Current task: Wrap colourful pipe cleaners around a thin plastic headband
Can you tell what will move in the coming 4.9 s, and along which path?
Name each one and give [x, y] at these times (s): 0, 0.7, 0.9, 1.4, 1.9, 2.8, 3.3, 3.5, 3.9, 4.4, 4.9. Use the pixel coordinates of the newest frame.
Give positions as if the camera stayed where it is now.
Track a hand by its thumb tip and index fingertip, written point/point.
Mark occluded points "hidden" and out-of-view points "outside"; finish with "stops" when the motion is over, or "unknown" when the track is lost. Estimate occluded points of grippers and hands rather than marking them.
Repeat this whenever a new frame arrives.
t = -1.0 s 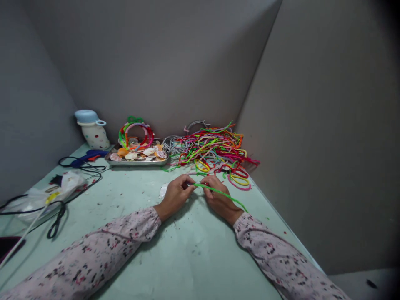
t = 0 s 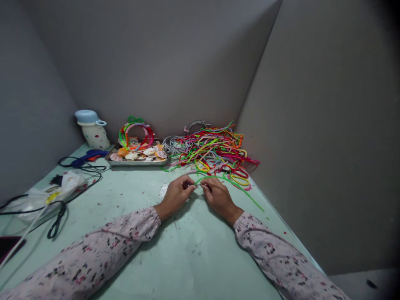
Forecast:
green pipe cleaner: [230, 182] [229, 175] [230, 180] [226, 173] [223, 164] [217, 161] [225, 170] [223, 166] [222, 167] [218, 164] [201, 165]

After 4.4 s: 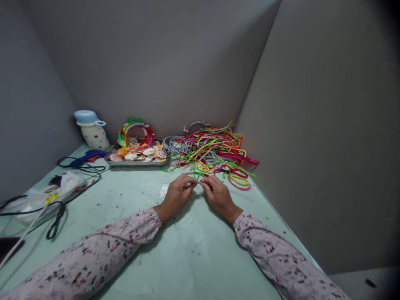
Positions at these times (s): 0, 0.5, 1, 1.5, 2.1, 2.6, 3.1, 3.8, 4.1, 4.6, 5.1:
green pipe cleaner: [217, 164] [201, 165] [195, 169] [196, 171] [195, 175] [197, 184] [198, 185] [198, 187] stops

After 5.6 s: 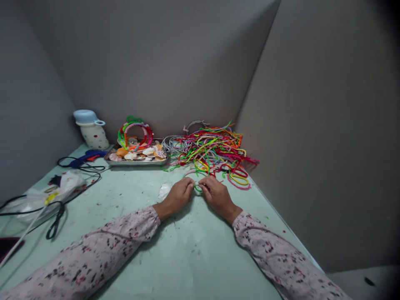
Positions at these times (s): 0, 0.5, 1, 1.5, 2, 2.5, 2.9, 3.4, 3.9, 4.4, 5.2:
thin plastic headband: [198, 178] [197, 178] [196, 176] [195, 174] [192, 171] [190, 170] [198, 176] [198, 178] stops
green pipe cleaner: [198, 188] [197, 188] [196, 183] [195, 184] [194, 184] [193, 187] [199, 190] [200, 191] [200, 191] [200, 193] [201, 196]
left hand: [193, 184]/[195, 189] [194, 184]/[196, 190] [189, 179]/[192, 182] [188, 178]/[190, 178] [184, 175]/[187, 175] [183, 174]/[185, 174] [190, 179]/[193, 181] [192, 181]/[195, 186] [191, 182]/[193, 187] [193, 183]/[194, 190] [195, 184]/[195, 191]
right hand: [202, 186]/[198, 186] [202, 186]/[198, 186] [200, 189]/[197, 183] [199, 190]/[196, 185] [200, 190]/[197, 188] [199, 191]/[197, 192] [207, 179]/[207, 176] stops

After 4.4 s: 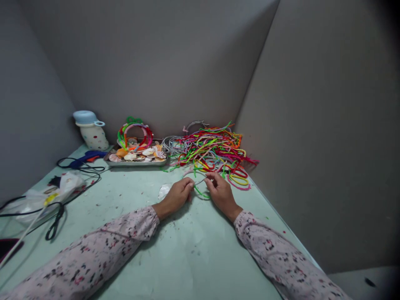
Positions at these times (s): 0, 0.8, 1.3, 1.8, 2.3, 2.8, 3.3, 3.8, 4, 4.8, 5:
left hand: [193, 184]/[194, 190] [195, 185]/[194, 192] [196, 186]/[195, 193] [195, 191]/[195, 190] [192, 187]/[194, 185] [193, 186]/[194, 183] [193, 187]/[194, 185] [193, 186]/[193, 185] [193, 186]/[193, 186] [189, 182]/[191, 181] [190, 181]/[190, 176]
right hand: [206, 180]/[205, 176] [206, 180]/[205, 176] [207, 181]/[202, 177] [207, 180]/[203, 177] [206, 181]/[202, 177] [205, 181]/[201, 177] [205, 182]/[201, 179] [205, 183]/[200, 179] [204, 183]/[200, 180] [205, 188]/[203, 184] [199, 197]/[198, 194]

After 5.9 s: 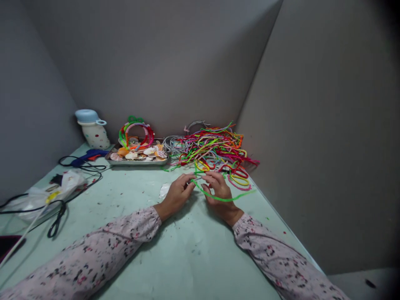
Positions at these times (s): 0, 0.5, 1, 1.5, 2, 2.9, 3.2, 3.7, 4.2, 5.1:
green pipe cleaner: [221, 199] [215, 204] [217, 198] [218, 189] [216, 179] [216, 180] [216, 181] [216, 180] [213, 175] [209, 172]
left hand: [194, 183]/[198, 178] [194, 184]/[194, 180] [195, 185]/[194, 184] [195, 186]/[193, 186] stops
right hand: [205, 186]/[201, 177] [204, 184]/[200, 179] [203, 185]/[199, 182] [204, 186]/[198, 185] stops

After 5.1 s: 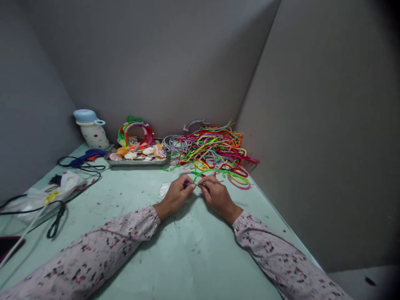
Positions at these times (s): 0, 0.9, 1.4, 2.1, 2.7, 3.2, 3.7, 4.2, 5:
green pipe cleaner: [209, 172] [209, 172] [199, 171] [197, 171] stops

